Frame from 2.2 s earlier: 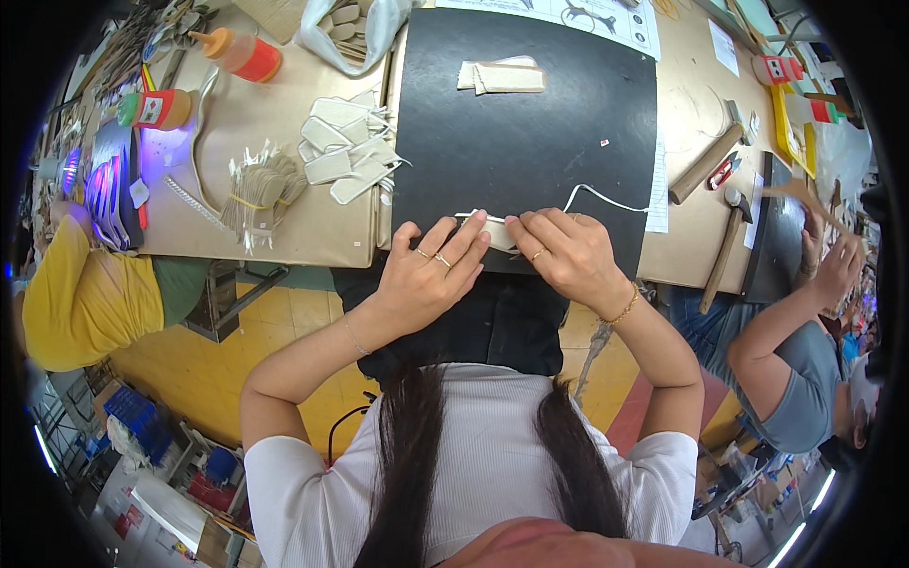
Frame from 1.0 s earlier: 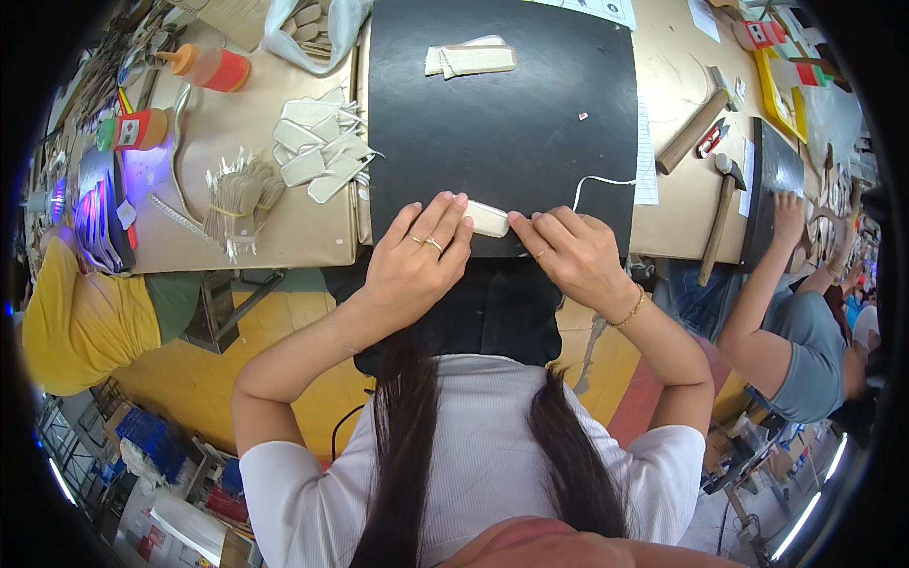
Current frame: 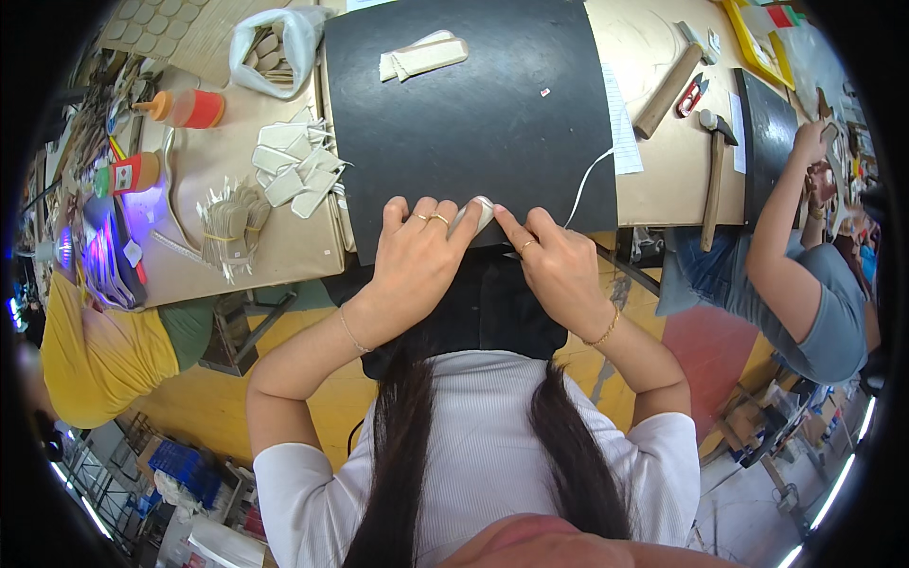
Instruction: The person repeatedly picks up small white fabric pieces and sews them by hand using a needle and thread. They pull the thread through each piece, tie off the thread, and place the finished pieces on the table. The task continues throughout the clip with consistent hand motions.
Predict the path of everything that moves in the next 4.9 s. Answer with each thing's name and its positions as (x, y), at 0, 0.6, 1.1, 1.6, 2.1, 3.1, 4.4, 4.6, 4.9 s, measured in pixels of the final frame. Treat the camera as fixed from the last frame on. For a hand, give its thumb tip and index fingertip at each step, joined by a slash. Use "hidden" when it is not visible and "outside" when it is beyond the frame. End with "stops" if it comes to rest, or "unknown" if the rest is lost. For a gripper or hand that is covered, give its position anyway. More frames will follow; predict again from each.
white fabric tab: (473, 219) (475, 218) (475, 218) (466, 233) (469, 220) (471, 222) (444, 210) (442, 220) (441, 222)
thin white cord: (577, 202) (573, 179) (571, 191) (570, 184) (566, 180) (563, 203) (532, 214) (534, 146) (534, 146)
dark purple thread snips: (514, 254) (521, 218) (516, 251) (512, 242) (508, 234) (494, 255) (570, 215) (522, 222) (495, 218)
left hand: (454, 238)/(473, 201) (453, 236)/(475, 202) (454, 235)/(473, 197) (440, 228)/(467, 199) (454, 221)/(453, 190) (445, 217)/(454, 188) (444, 225)/(426, 192) (448, 227)/(426, 201) (451, 230)/(435, 211)
right hand: (527, 243)/(496, 207) (506, 215)/(500, 185) (520, 239)/(492, 204) (520, 233)/(491, 202) (504, 219)/(486, 196) (502, 245)/(480, 212) (530, 218)/(550, 183) (513, 231)/(523, 194) (498, 233)/(502, 210)

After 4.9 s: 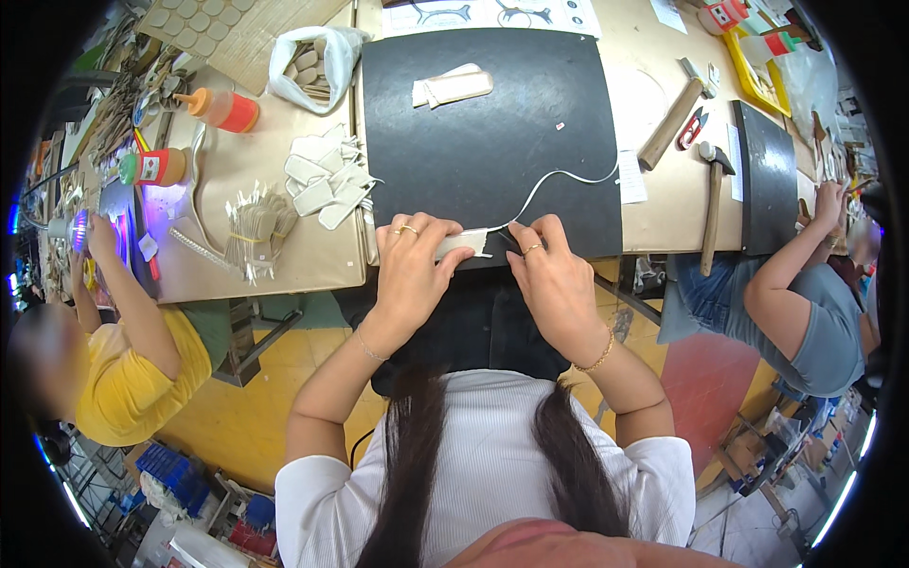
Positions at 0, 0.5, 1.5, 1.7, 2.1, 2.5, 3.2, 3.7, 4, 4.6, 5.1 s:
white fabric tab: (459, 87) (459, 87) (464, 130) (465, 151) (473, 223) (466, 227) (477, 226) (473, 224) (484, 231) stops
thin white cord: (548, 175) (548, 175) (556, 167) (562, 176) (579, 191) (562, 187) (578, 178) (576, 178) (576, 190) (567, 205) (577, 189)
dark purple thread snips: (510, 241) (530, 223) (594, 186) (599, 190) (539, 210) (486, 207) (532, 211) (528, 215) (536, 237) (522, 265) (530, 228)
left hand: (467, 252)/(454, 232) (448, 244)/(435, 229) (463, 137)/(456, 122) (460, 157)/(455, 151) (472, 263)/(470, 230) (471, 277)/(464, 237) (471, 280)/(466, 235) (479, 270)/(485, 223) (469, 255)/(495, 218) (469, 251)/(497, 215) (482, 241)/(474, 203)
right hand: (512, 256)/(517, 234) (522, 230)/(531, 211) (565, 169)/(564, 163) (572, 176)/(573, 179) (504, 203)/(514, 213) (461, 210)/(481, 213) (507, 213)/(527, 221) (504, 213)/(527, 217) (532, 240)/(527, 222) (532, 257)/(511, 224) (525, 230)/(513, 199)

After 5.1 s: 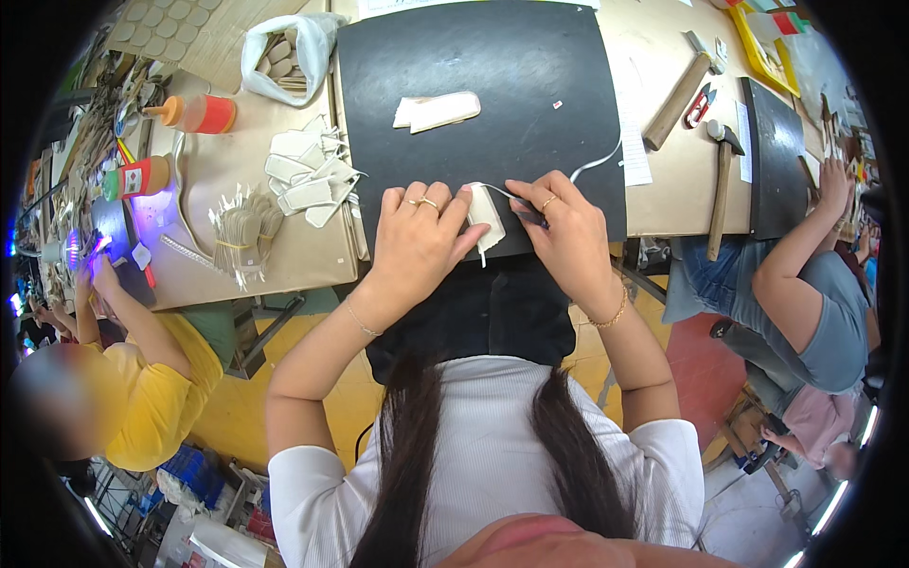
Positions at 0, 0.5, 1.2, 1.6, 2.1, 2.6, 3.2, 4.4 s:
white fabric tab: (486, 219) (488, 218) (488, 218) (488, 217) (485, 217) (481, 213) (450, 219) hidden
thin white cord: (578, 172) (577, 194) (576, 215) (574, 221) (572, 224) (569, 217) (522, 208) (523, 206)
dark purple thread snips: (528, 214) (522, 243) (535, 263) (529, 275) (519, 276) (517, 274) (532, 235) hidden
left hand: (477, 228)/(467, 190) (481, 227)/(481, 186) (480, 223)/(480, 188) (480, 223)/(482, 187) (481, 223)/(482, 185) (470, 182)/(458, 153) (453, 217)/(436, 199) (449, 118)/(434, 92)
right hand: (522, 216)/(508, 184) (520, 241)/(508, 210) (510, 257)/(513, 239) (528, 270)/(506, 222) (526, 270)/(504, 225) (532, 269)/(504, 223) (524, 238)/(534, 217) (520, 209)/(528, 199)

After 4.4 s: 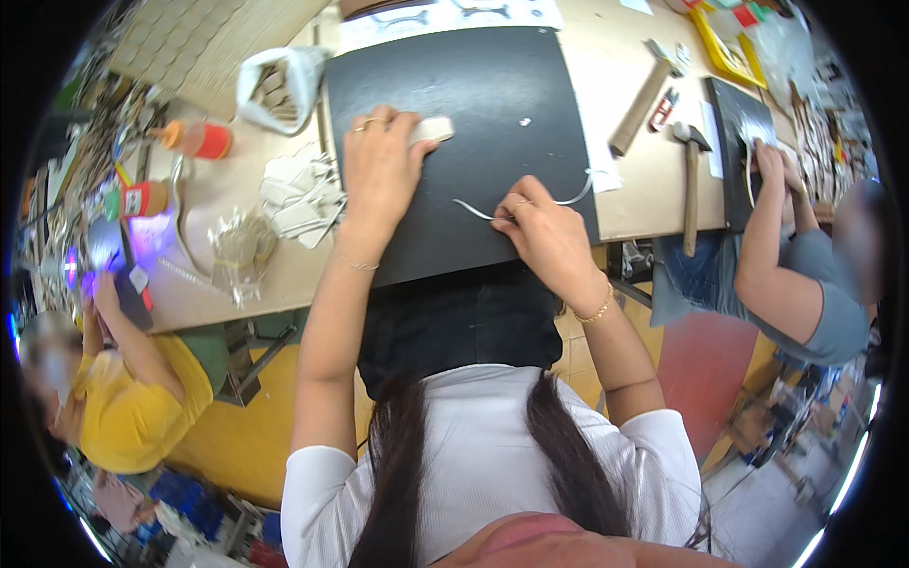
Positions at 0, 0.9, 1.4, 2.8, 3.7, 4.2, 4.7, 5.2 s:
white fabric tab: (429, 132) (445, 172) (454, 217) (452, 232) (468, 238) (466, 238) (465, 250) (474, 242)
thin white cord: (500, 219) (520, 170) (515, 173) (533, 209) (560, 223) (554, 220) (555, 204) (500, 244)
dark purple thread snips: hidden hidden hidden hidden (518, 259) (508, 272) (506, 261) (520, 278)
left hand: (428, 141)/(413, 118) (437, 187)/(428, 167) (441, 210)/(429, 197) (450, 274)/(441, 245) (451, 258)/(468, 226) (458, 254)/(471, 223) (443, 249)/(459, 221) (456, 246)/(459, 216)
right hand: (497, 222)/(504, 212) (531, 183)/(528, 168) (523, 181)/(521, 168) (507, 248)/(484, 227) (515, 250)/(501, 225) (516, 260)/(495, 227) (521, 249)/(496, 220) (519, 265)/(500, 236)

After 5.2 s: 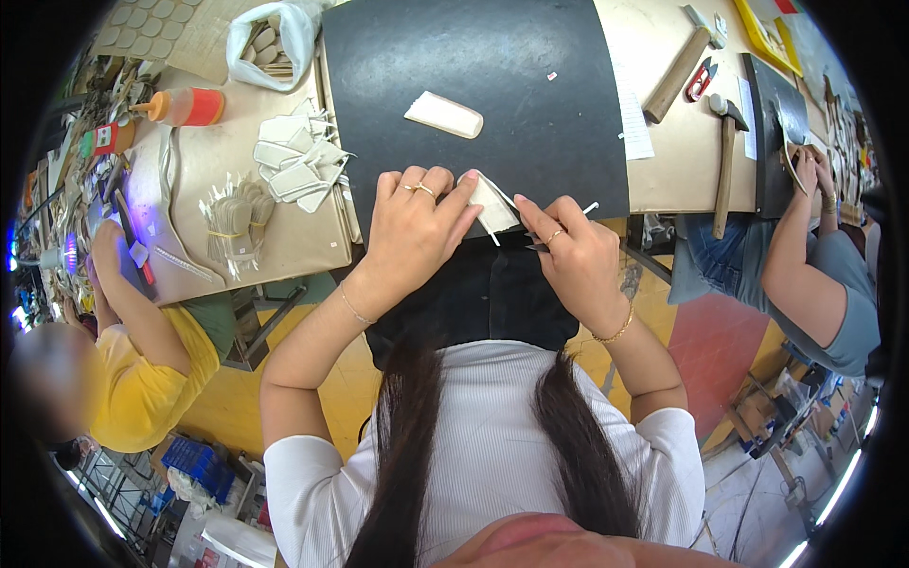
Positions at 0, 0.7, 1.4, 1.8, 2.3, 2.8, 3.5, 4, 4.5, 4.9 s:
white fabric tab: (491, 206) (491, 210) (489, 203) (489, 202) (483, 198) (484, 199) (453, 176) (444, 172) (445, 175) (457, 191)
thin white cord: (520, 209) (506, 183) (593, 227) (594, 233) (579, 241) (586, 221) (495, 169) (550, 137) (534, 162) (483, 149)
dark purple thread snips: (540, 247) (549, 198) (527, 236) (523, 237) (514, 243) (535, 259) (527, 225) (520, 200) (507, 219) (595, 194)
left hand: (471, 209)/(475, 177) (471, 214)/(476, 182) (473, 209)/(472, 177) (474, 209)/(471, 179) (465, 166)/(455, 148) (477, 203)/(463, 171) (452, 186)/(442, 157) (468, 212)/(469, 184) (466, 210)/(475, 181) (463, 200)/(459, 171)
right hand: (539, 232)/(519, 201) (514, 189)/(514, 175) (522, 231)/(514, 216) (522, 232)/(513, 213) (526, 234)/(508, 211) (532, 257)/(529, 226) (499, 174)/(495, 155) (511, 194)/(500, 179) (522, 204)/(501, 181) (573, 190)/(587, 153)

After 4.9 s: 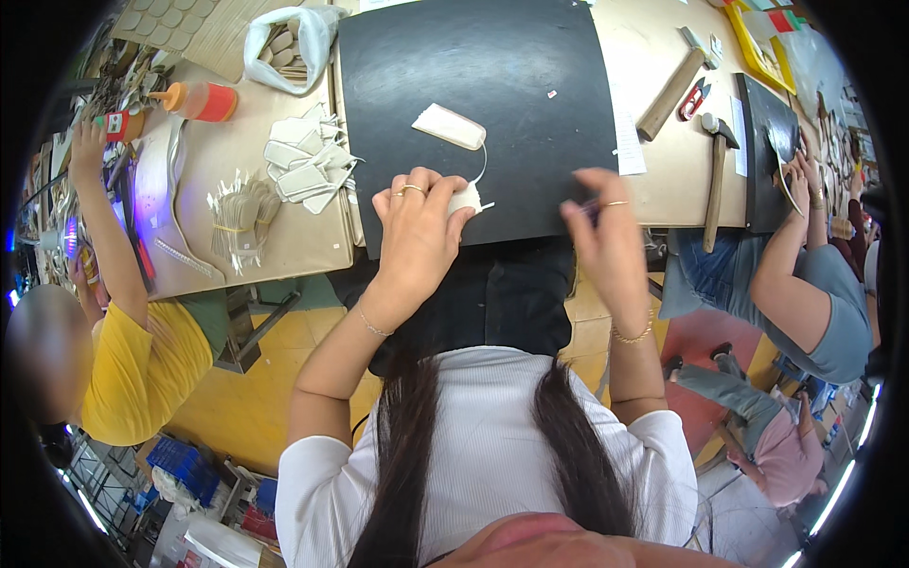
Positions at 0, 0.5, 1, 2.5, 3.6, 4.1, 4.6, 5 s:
white fabric tab: (457, 200) (461, 209) (405, 205) hidden hidden hidden hidden hidden
white fabric tab: (449, 126) (449, 126) (449, 126) (459, 175) (483, 188) (487, 187) (486, 187) (483, 200)
thin white cord: (484, 162) (485, 162) (486, 160) (455, 160) (504, 172) (508, 164) (506, 173) (507, 180)
dark purple thread snips: (589, 207) (500, 191) (573, 181) (491, 156) (536, 182) (536, 173) (519, 212) (506, 221)
left hand: (463, 209)/(460, 181) (470, 212)/(460, 192) (403, 204)/(395, 182) (464, 217)/(464, 178) (462, 212)/(487, 177) (467, 209)/(491, 176) (473, 201)/(494, 173) (465, 201)/(494, 173)
right hand: (569, 203)/(583, 167) (488, 201)/(487, 179) (536, 184)/(559, 153) (468, 158)/(489, 164) (516, 177)/(522, 169) (515, 176)/(519, 154) (527, 198)/(518, 181) (525, 207)/(521, 192)

